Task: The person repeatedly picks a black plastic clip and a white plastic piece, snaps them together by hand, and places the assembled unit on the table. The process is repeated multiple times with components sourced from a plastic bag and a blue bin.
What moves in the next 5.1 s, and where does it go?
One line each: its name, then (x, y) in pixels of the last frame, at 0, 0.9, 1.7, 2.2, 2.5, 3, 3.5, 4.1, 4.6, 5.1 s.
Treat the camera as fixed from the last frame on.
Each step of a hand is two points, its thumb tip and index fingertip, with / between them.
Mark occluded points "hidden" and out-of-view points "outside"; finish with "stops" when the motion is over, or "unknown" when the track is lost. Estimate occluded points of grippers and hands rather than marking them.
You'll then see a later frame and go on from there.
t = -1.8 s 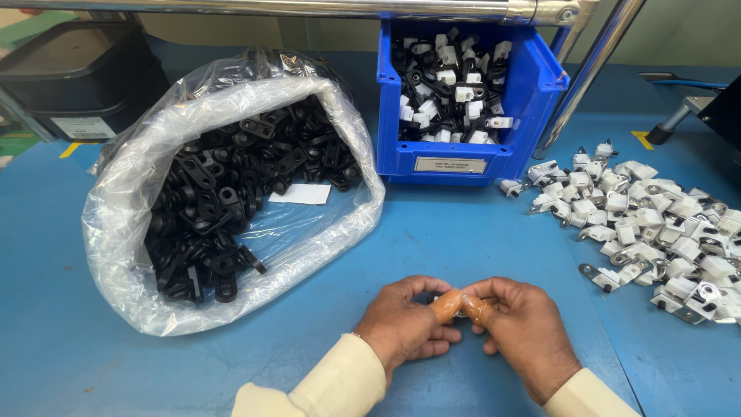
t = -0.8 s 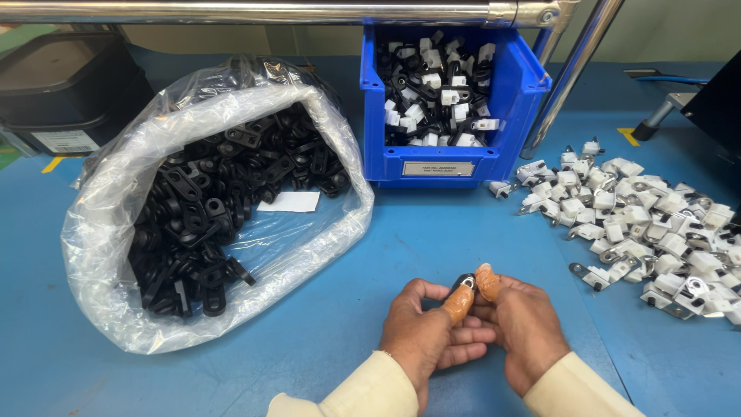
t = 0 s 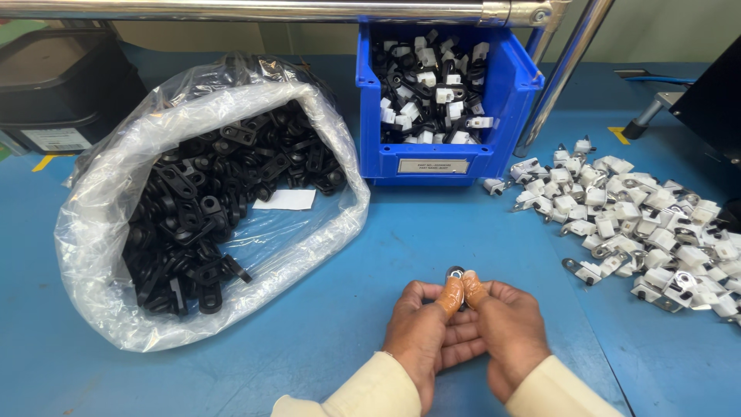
black and white clip assembly: (457, 285) (461, 295) (461, 293) (460, 291) (461, 292) (461, 292) (442, 298) hidden hidden hidden
white plastic piece with metal tab: (585, 272) (585, 272) (585, 272) (585, 272) (585, 272) (585, 272) (585, 272) (585, 272) (547, 273) (510, 273)
left hand: (454, 282)/(454, 295) (458, 300)/(449, 304) (467, 318)/(445, 277) (460, 307)/(456, 294) (460, 309)/(457, 301) (456, 309)/(449, 277) (439, 316)/(429, 292) (379, 329)/(380, 321) (213, 249)/(210, 236) (243, 285)/(249, 260)
right hand: (470, 273)/(460, 296) (464, 280)/(461, 287) (485, 289)/(475, 283) (483, 286)/(472, 283) (479, 293)/(475, 284) (479, 284)/(468, 289) (463, 286)/(453, 285) (477, 242)/(473, 233) (573, 274)/(576, 259) (520, 271)/(525, 276)

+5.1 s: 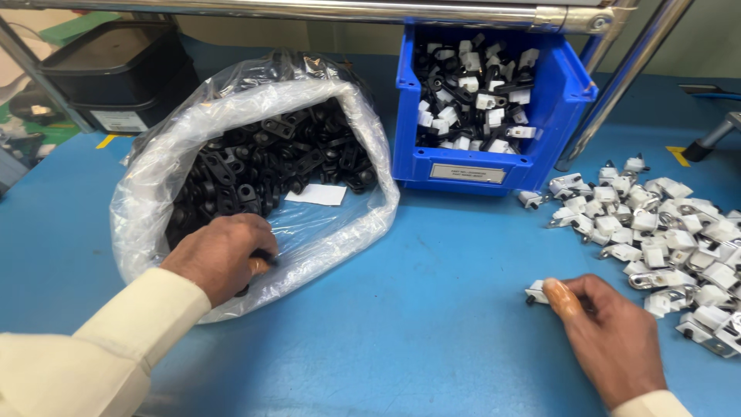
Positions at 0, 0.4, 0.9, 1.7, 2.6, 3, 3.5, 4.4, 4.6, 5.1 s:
black plastic clip: (265, 257) (386, 293) (391, 324) (394, 325) (482, 324) (478, 321) (476, 323) (465, 307) (463, 304) (481, 324)
white plastic piece with metal tab: (538, 292) (520, 297) (513, 310) (553, 311) (503, 314) (492, 311) (487, 308) (480, 306) (477, 298) (478, 297)
left hand: (269, 273)/(277, 249) (392, 309)/(394, 281) (389, 313)/(383, 297) (390, 313)/(375, 313) (472, 313)/(459, 314) (475, 320)/(461, 311) (466, 318)/(454, 330) (458, 316)/(450, 321) (474, 314)/(452, 323) (468, 317)/(460, 325)
right hand: (550, 291)/(555, 296) (514, 303)/(534, 299) (494, 315)/(514, 293) (553, 330)/(556, 294) (502, 324)/(508, 301) (489, 319)/(498, 297) (479, 312)/(488, 292) (470, 315)/(472, 288) (473, 307)/(467, 281) (479, 301)/(467, 284)

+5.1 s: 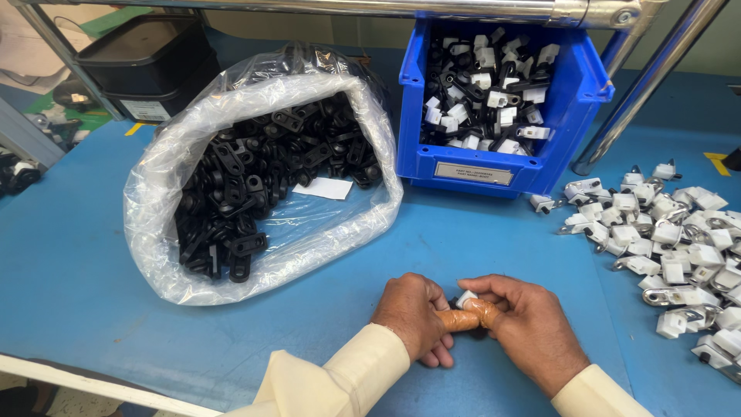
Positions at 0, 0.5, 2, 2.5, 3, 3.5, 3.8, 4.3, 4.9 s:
black plastic clip: (472, 328) (467, 328) (467, 327) (453, 316) (465, 311) (468, 307) (466, 311) (473, 297) (464, 299)
white plastic piece with metal tab: (467, 300) (468, 300) (467, 306) (461, 314) (469, 320) (470, 316) (472, 317) (475, 302) (464, 298)
left hand: (456, 320)/(448, 328) (456, 307)/(452, 319) (472, 314)/(462, 333) (469, 325)/(455, 332) (481, 336)/(465, 306) (475, 333)/(465, 307) (480, 333)/(471, 307) (478, 323)/(465, 288) (473, 310)/(455, 289)
right hand: (472, 304)/(462, 287) (468, 304)/(462, 282) (467, 295)/(467, 306) (461, 293)/(466, 305) (490, 306)/(483, 322) (497, 298)/(485, 323) (488, 309)/(481, 328) (494, 308)/(483, 322) (505, 297)/(486, 318)

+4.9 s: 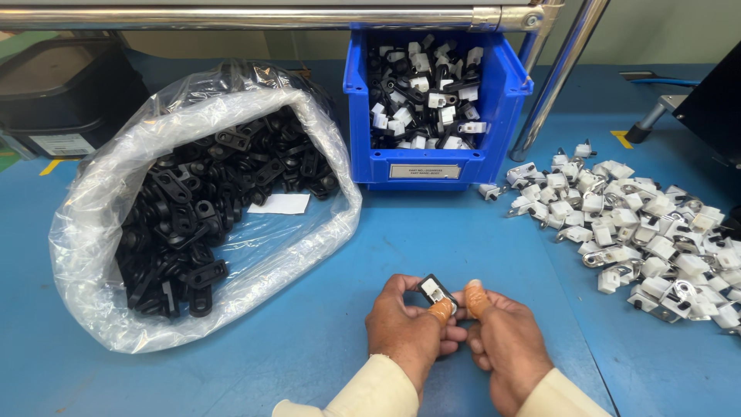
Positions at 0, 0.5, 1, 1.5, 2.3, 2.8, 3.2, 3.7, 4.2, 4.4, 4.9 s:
black plastic clip: (434, 292) (430, 291) (424, 289) (431, 306) (399, 296) (419, 290) (428, 290) (441, 292) (419, 308) (393, 280) hidden
white plastic piece with metal tab: (434, 291) (425, 288) (418, 293) (432, 305) (399, 295) (421, 290) (429, 288) (443, 288) (423, 312) (399, 273) hidden
left hand: (445, 300)/(425, 284) (438, 297)/(420, 283) (425, 300)/(414, 290) (411, 297)/(419, 300) (390, 297)/(392, 306) (406, 291)/(410, 303) (416, 296)/(415, 301) (429, 298)/(422, 297) (412, 326)/(401, 313) (381, 332)/(367, 295) (295, 326)/(303, 307)
right hand: (471, 283)/(457, 306) (459, 289)/(450, 308) (447, 293)/(443, 307) (456, 286)/(440, 297) (441, 282)/(428, 301) (453, 279)/(432, 297) (453, 299)/(434, 304) (456, 294)/(450, 292) (444, 305)/(438, 302) (408, 252)/(407, 251) (511, 319)/(510, 307)

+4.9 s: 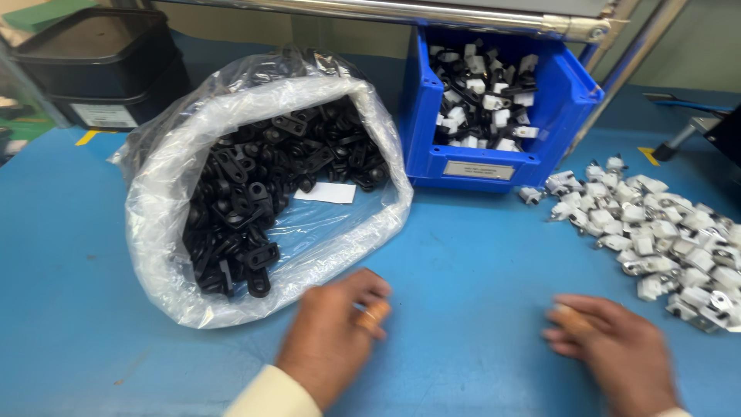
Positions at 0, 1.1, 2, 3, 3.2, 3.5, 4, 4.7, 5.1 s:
black plastic clip: (261, 257) (266, 254) (438, 285) (496, 302) (506, 315) (518, 312) (517, 312) (511, 311) (518, 312)
white plastic piece with metal tab: hidden hidden (578, 326) (554, 308) (550, 305) (551, 292) (539, 293) (538, 296) (537, 289)
left hand: (382, 308)/(387, 290) (278, 243)/(270, 233) (454, 290)/(446, 283) (516, 300)/(505, 294) (520, 292)/(504, 296) (526, 292)/(514, 298) (529, 298)/(518, 294) (517, 288)/(520, 300) (528, 291)/(517, 301)
right hand: (568, 317)/(564, 307) (612, 345)/(605, 325) (573, 337)/(582, 308) (546, 318)/(554, 292) (542, 309)/(549, 285) (554, 302)/(552, 282) (539, 300)/(545, 281) (538, 304)/(538, 280) (536, 298)/(531, 274)

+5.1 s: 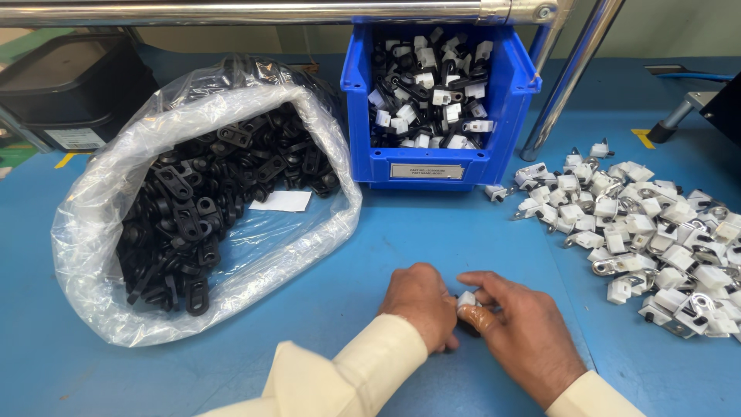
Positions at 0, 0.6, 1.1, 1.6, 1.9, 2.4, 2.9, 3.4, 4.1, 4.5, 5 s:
black plastic clip: (465, 321) (470, 320) (464, 327) (459, 319) (460, 317) (454, 307) (461, 317) (451, 303) (454, 299) (444, 299) (450, 301)
white plastic piece with metal tab: (467, 300) (469, 296) (466, 299) (466, 299) (463, 302) (465, 301) (465, 301) (459, 301) (459, 304) (444, 300) (450, 302)
left hand: (456, 302)/(445, 313) (469, 314)/(451, 322) (451, 303)/(449, 319) (461, 320)/(446, 300) (468, 319)/(463, 304) (472, 318)/(455, 328) (464, 312)/(467, 332) (464, 319)/(458, 326) (467, 326)/(456, 295) (459, 317)/(449, 278) (463, 318)/(448, 287)
right hand: (464, 310)/(463, 283) (473, 303)/(463, 285) (467, 305)/(460, 285) (469, 299)/(467, 295) (465, 295)/(470, 305) (466, 289)/(471, 302) (464, 292)/(471, 304) (479, 283)/(474, 313) (479, 302)/(470, 309) (476, 301)/(468, 295) (481, 300)/(470, 313)

